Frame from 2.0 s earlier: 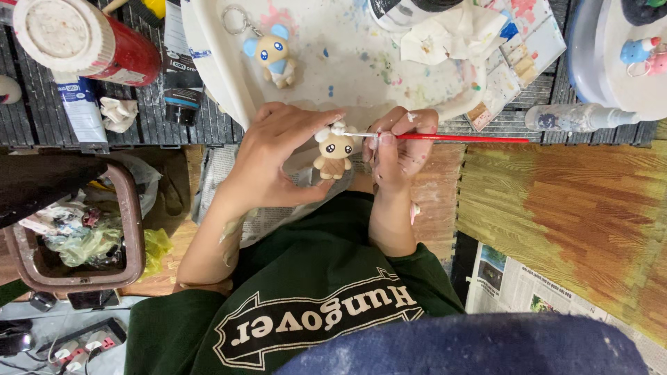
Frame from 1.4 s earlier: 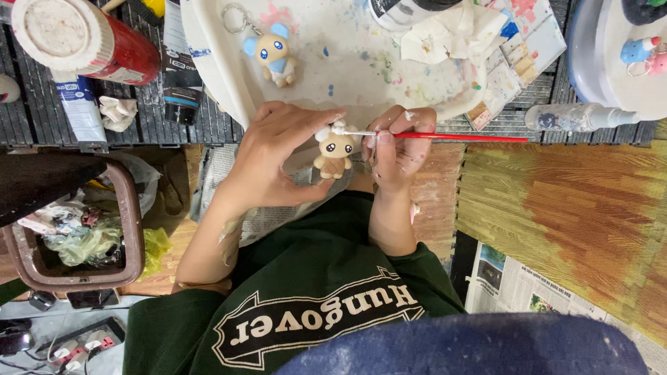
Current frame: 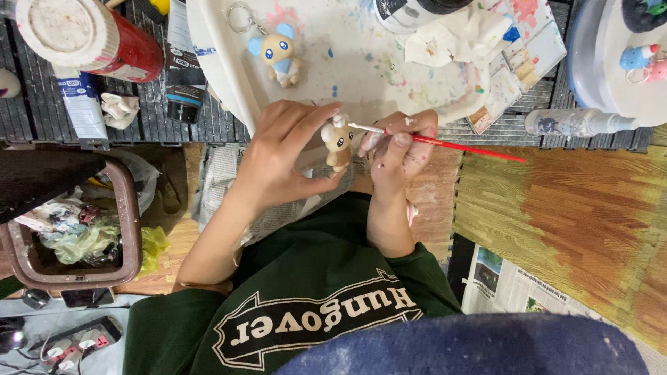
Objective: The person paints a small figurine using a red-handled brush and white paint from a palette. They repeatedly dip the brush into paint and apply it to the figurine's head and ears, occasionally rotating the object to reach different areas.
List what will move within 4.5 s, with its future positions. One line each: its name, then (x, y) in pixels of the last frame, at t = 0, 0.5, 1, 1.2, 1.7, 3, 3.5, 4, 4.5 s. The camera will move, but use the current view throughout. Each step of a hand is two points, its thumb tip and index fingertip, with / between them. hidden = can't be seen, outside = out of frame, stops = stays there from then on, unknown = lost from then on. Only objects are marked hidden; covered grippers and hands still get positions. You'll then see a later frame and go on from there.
red-handled paintbrush: (438, 143) (438, 136) (437, 141) (437, 143) (436, 151) (434, 158) (436, 154) (453, 124) (457, 128)
right hand: (399, 132)/(404, 126) (380, 123)/(392, 121) (376, 123)/(390, 123) (379, 125)/(392, 122) (375, 127)/(390, 125) (373, 130)/(387, 127) (378, 128)/(391, 124) (379, 119)/(379, 114) (385, 117)/(385, 110)

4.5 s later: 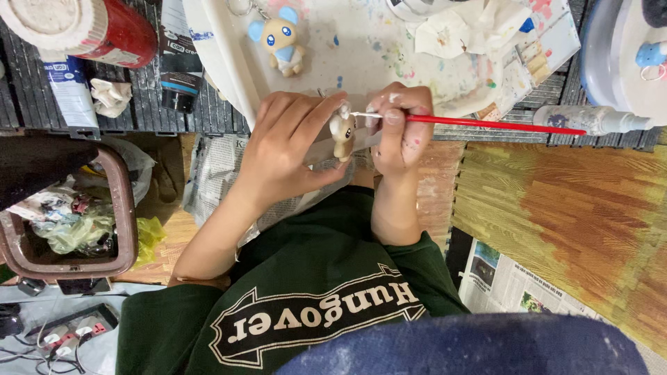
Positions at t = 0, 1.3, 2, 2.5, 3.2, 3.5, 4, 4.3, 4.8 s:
beige figurine keychain with white ears: (343, 132) (342, 132) (340, 133) (341, 133) (341, 128) (341, 126) (340, 124) (337, 120) (341, 117)
red-handled paintbrush: (467, 123) (459, 121) (455, 136) (460, 129) (455, 124) (449, 116) (454, 109) (449, 115) (465, 121)
left hand: (337, 162)/(339, 96) (334, 155)/(338, 100) (334, 155)/(342, 97) (335, 155)/(343, 97) (330, 157)/(343, 93) (328, 153)/(345, 90) (331, 157)/(341, 83) (350, 148)/(339, 80) (345, 126)/(346, 71)
right hand: (391, 110)/(391, 102) (384, 111)/(387, 105) (382, 122)/(388, 114) (388, 112)/(390, 109) (410, 107)/(415, 99) (390, 110)/(404, 104) (391, 98)/(400, 97) (384, 110)/(396, 102) (416, 107)/(424, 105)

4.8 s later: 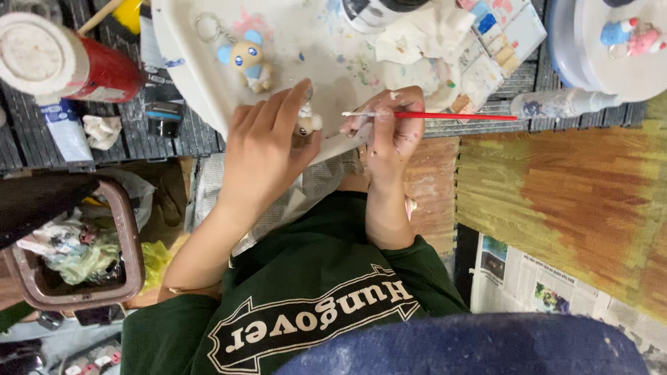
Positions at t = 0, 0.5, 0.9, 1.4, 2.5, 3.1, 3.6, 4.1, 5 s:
beige figurine keychain with white ears: (305, 126) (328, 125) (327, 119) stops
red-handled paintbrush: (429, 116) (500, 160) (530, 185) (520, 131) (488, 135) (500, 131) (457, 150) (482, 166) (451, 149)
left hand: (316, 134)/(305, 83) (324, 133)/(330, 80) (418, 186)/(439, 162) (361, 63)/outside (374, 8)/outside (351, 31)/outside (445, 187)/(436, 172) (384, 173)/(383, 151) (447, 172)/(439, 177)
right hand: (381, 108)/(389, 105) (486, 139)/(475, 136) (527, 165)/(519, 157) (529, 105)/(524, 100) (483, 123)/(480, 117) (496, 116)/(486, 115) (457, 138)/(461, 128) (484, 161)/(480, 156) (452, 147)/(465, 128)

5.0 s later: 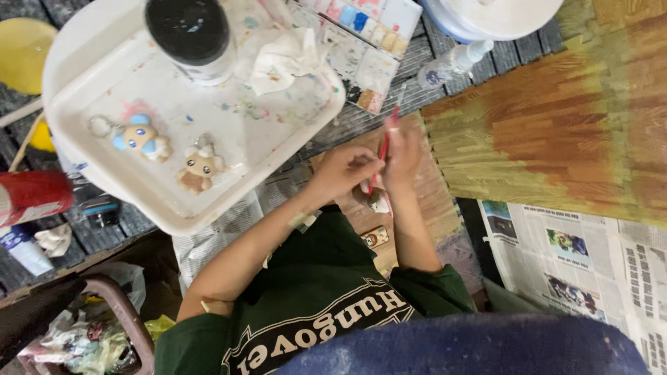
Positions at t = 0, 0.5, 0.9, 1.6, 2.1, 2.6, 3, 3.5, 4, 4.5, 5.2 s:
red-handled paintbrush: (387, 141) (364, 133) (366, 135) (365, 135) (363, 135) (365, 135) (370, 139) (371, 136) (428, 77) (418, 64) (462, 86)
small clear spray bottle: (453, 64) (429, 61) (397, 95) (404, 100) (424, 112) (397, 93) (474, 54) (451, 44) (390, 52) (389, 43) (451, 48)
left hand: (380, 165)/(379, 171) (363, 155)/(359, 156) (364, 155)/(358, 156) (364, 154)/(359, 156) (364, 153)/(358, 156) (364, 153)/(357, 157) (366, 160)/(358, 159) (369, 155)/(366, 156) (371, 156)/(365, 146) (362, 162)/(355, 147) (353, 166)/(350, 154)
right hand: (387, 138)/(389, 118) (418, 75)/(439, 38) (406, 116)/(384, 74) (398, 120)/(383, 74) (421, 113)/(395, 72) (403, 105)/(389, 76) (461, 46)/(532, 41) (384, 124)/(389, 120) (404, 69)/(418, 61) (393, 68)/(417, 63) (435, 68)/(464, 70)

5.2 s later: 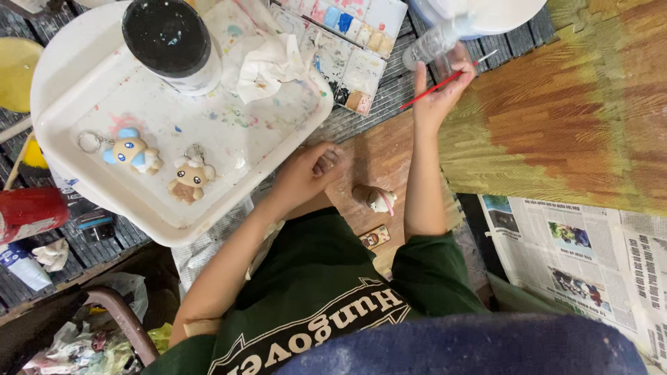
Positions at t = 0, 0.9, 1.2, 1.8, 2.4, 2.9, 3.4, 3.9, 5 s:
beige figurine keychain with white ears: (190, 180) (190, 180) (190, 180) (190, 180) (190, 180) (190, 180) (185, 182) (203, 206) (212, 209)
red-handled paintbrush: (449, 80) (410, 90) (414, 91) (411, 87) (292, 179) (281, 174) (275, 170) (280, 194) (291, 171)
paint-stained white tray: (183, 112) (183, 112) (183, 112) (183, 112) (183, 112) (183, 112) (183, 112) (165, 119) (141, 133)
left hand: (343, 166)/(339, 154) (307, 226)/(315, 210) (169, 217)/(164, 216) (169, 227)/(150, 216) (171, 227)/(129, 203) (196, 203)/(139, 182) (195, 199)/(148, 179) (209, 217)/(155, 197) (218, 213)/(161, 197)
right hand: (421, 64)/(450, 64) (392, 81)/(398, 84) (393, 80)/(398, 82) (388, 74)/(394, 78) (264, 165)/(271, 157) (251, 167)/(257, 160) (247, 162)/(246, 159) (244, 205)/(251, 187) (252, 180)/(260, 173)

